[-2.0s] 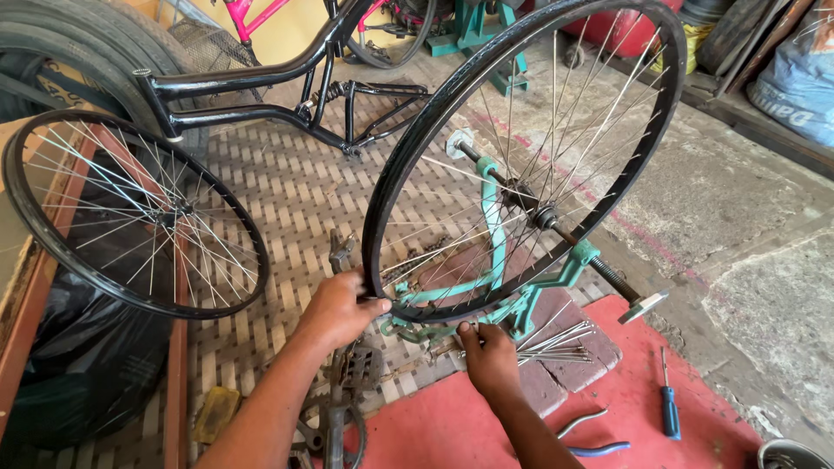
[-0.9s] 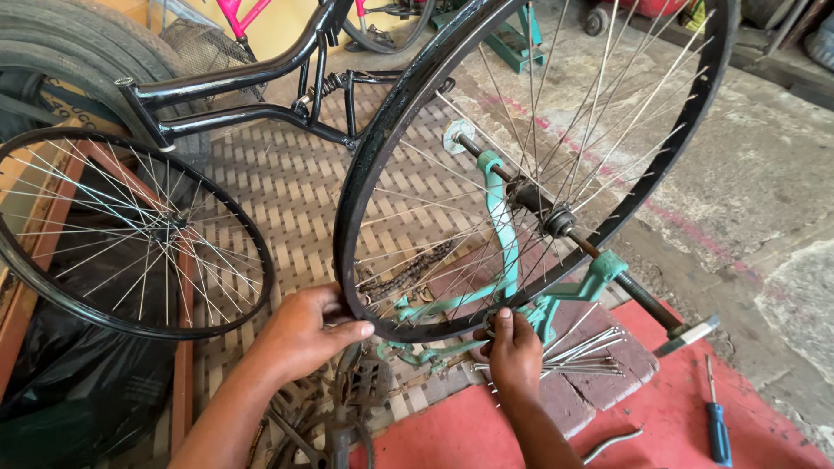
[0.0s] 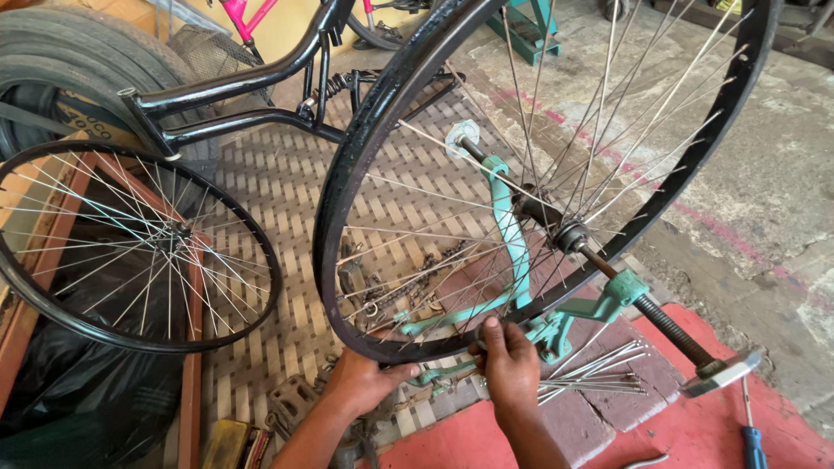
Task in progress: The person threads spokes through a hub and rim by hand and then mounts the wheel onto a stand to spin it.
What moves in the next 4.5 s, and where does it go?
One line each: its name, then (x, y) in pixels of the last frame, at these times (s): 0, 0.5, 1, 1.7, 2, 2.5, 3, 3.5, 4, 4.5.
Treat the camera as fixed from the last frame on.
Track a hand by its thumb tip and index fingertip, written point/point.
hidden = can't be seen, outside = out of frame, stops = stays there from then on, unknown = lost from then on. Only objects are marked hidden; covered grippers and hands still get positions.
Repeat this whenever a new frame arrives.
left hand: (419, 374)/(408, 348) (396, 377)/(391, 296) (401, 391)/(386, 334) (375, 396)/(360, 343) (366, 367)/(386, 318) (375, 373)/(394, 311) (368, 376)/(376, 354) (368, 378)/(387, 334) (369, 380)/(377, 354) (372, 386)/(374, 361)
right hand: (490, 319)/(480, 340) (473, 340)/(468, 362) (474, 339)/(470, 361) (482, 339)/(473, 358) stops

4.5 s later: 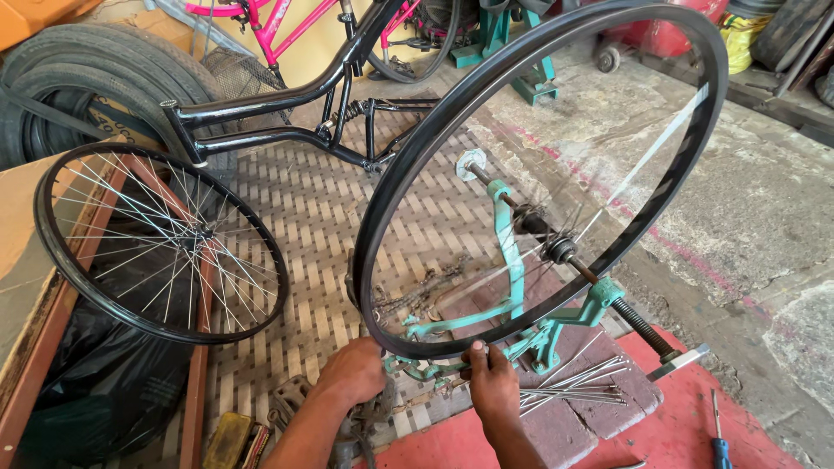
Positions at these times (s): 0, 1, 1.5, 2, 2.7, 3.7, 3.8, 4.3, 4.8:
left hand: (374, 376)/(377, 355) (412, 369)/(404, 344) (402, 363)/(397, 343) (370, 293)/(361, 283) (380, 342)/(369, 318) (415, 354)/(406, 345) (415, 355)/(408, 346) (412, 345)/(408, 333) (412, 345)/(409, 338)
right hand: (475, 342)/(467, 357) (476, 342)/(468, 357) (477, 343)/(468, 360) (520, 337)/(502, 340) (499, 340)/(495, 343) (435, 338)/(430, 327) (433, 335)/(430, 322) (426, 329)/(431, 324) (427, 333)/(431, 316)

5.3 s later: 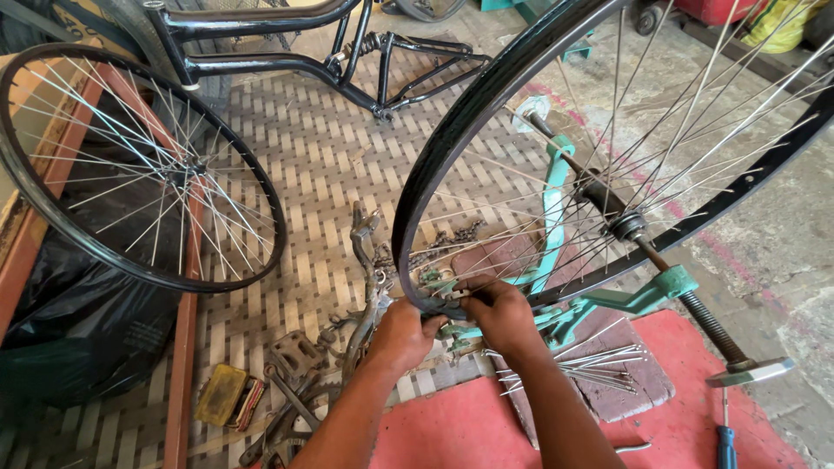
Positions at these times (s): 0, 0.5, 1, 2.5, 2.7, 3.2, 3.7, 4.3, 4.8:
small round metal spoke wrench: (457, 294) (457, 297) (456, 292) (482, 303) (473, 296) (463, 295) stops
left hand: (443, 319)/(439, 306) (441, 317)/(432, 304) (441, 317)/(432, 297) (445, 316)/(432, 294) stops
right hand: (467, 303)/(461, 290) (467, 299)/(463, 284) (459, 303)/(457, 281) (492, 301)/(486, 293) (478, 303)/(477, 289) (467, 311)/(467, 283) (460, 313)/(468, 291) (462, 311)/(460, 284) (470, 303)/(468, 286)

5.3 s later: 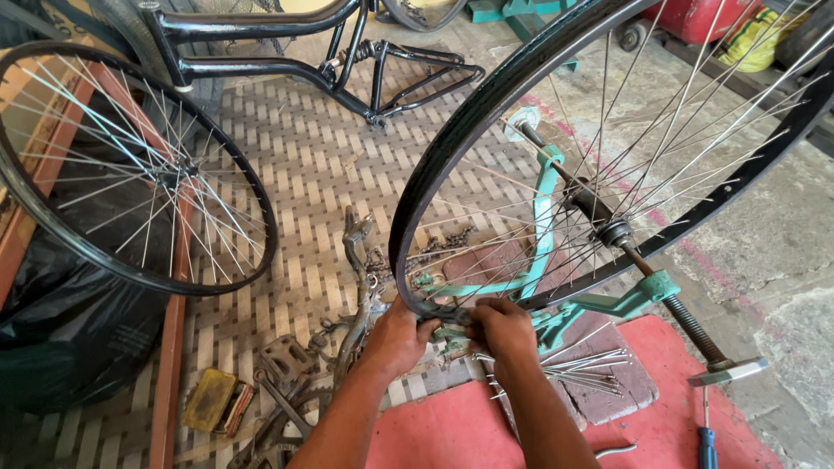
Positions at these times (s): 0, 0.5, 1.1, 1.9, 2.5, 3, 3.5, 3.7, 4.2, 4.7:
small round metal spoke wrench: (468, 315) (473, 317) (464, 313) (465, 302) (494, 299) (475, 308) (454, 306) stops
left hand: (435, 323)/(422, 303) (434, 314)/(413, 289) (434, 323)/(424, 302) (435, 321)/(427, 296) (431, 319)/(422, 294) (433, 322)/(427, 305) (435, 323)/(434, 298) (435, 320)/(428, 299) (434, 321)/(425, 307) (435, 322)/(428, 299)
right hand: (477, 311)/(475, 302) (485, 306)/(478, 307) (473, 312)/(473, 301) (467, 314)/(470, 297) (498, 304)/(499, 289) (478, 311)/(479, 296) (457, 309)/(461, 304) (455, 315)/(459, 302) (462, 306)/(460, 294) (465, 309)/(467, 296)

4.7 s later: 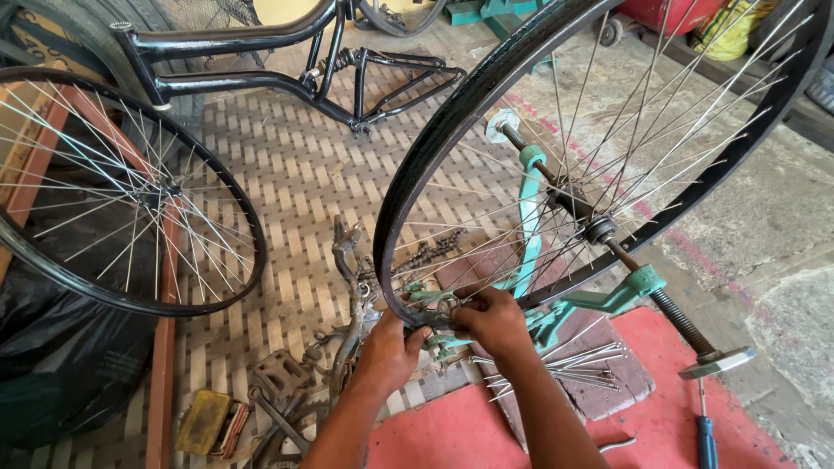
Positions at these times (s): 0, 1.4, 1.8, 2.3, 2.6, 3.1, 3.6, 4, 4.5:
black spoked bicycle wheel: (584, 182) (582, 182) (592, 195) (592, 208) (589, 192) (602, 194) (606, 202) (592, 216) (579, 180)
small round metal spoke wrench: (450, 307) (477, 294) (523, 291) (650, 280) (680, 332) (634, 289) (628, 296) (516, 315) (458, 320)
left hand: (426, 329)/(419, 307) (429, 337)/(423, 314) (423, 297)/(405, 287) (419, 295)/(399, 270) (431, 330)/(404, 298) (432, 320)/(412, 306) (431, 307)/(412, 299) (414, 306)/(391, 293) (413, 347)/(396, 313)
right hand: (457, 314)/(458, 301) (479, 294)/(483, 279) (511, 308)/(512, 292) (683, 295)/(676, 264) (689, 366)/(679, 325) (653, 329)/(646, 293) (642, 336)/(630, 295) (517, 326)/(512, 307) (462, 319)/(461, 308)

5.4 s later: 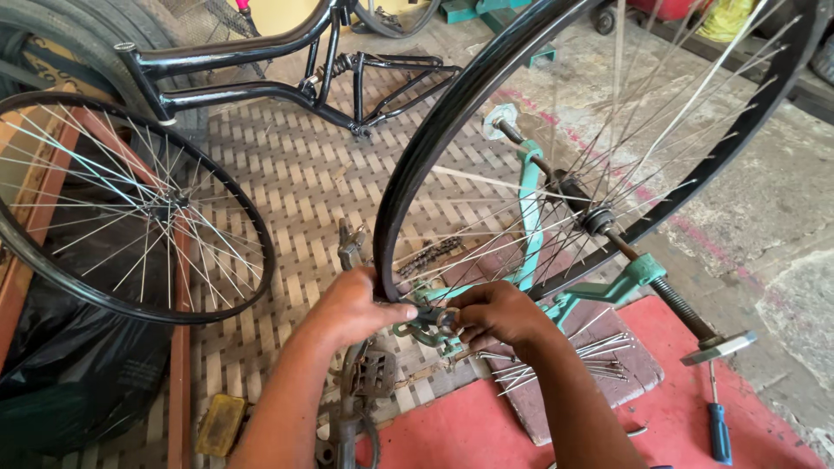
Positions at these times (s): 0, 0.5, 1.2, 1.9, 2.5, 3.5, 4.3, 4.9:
small round metal spoke wrench: (447, 320) (469, 304) (456, 307) (452, 304) (443, 309) hidden hidden (437, 301)
left hand: (414, 317)/(396, 299) (418, 326)/(407, 312) (416, 325)/(410, 312) (419, 324)/(406, 314) (418, 326)/(406, 315) (418, 324)/(406, 310) (419, 328)/(406, 313) (417, 325)/(405, 317)
right hand: (461, 317)/(450, 313) (476, 302)/(475, 290) (465, 299)/(458, 292) (458, 301)/(455, 297) (450, 308)/(448, 289) (429, 297)/(448, 295) (431, 294)/(453, 311) (439, 304)/(437, 289)

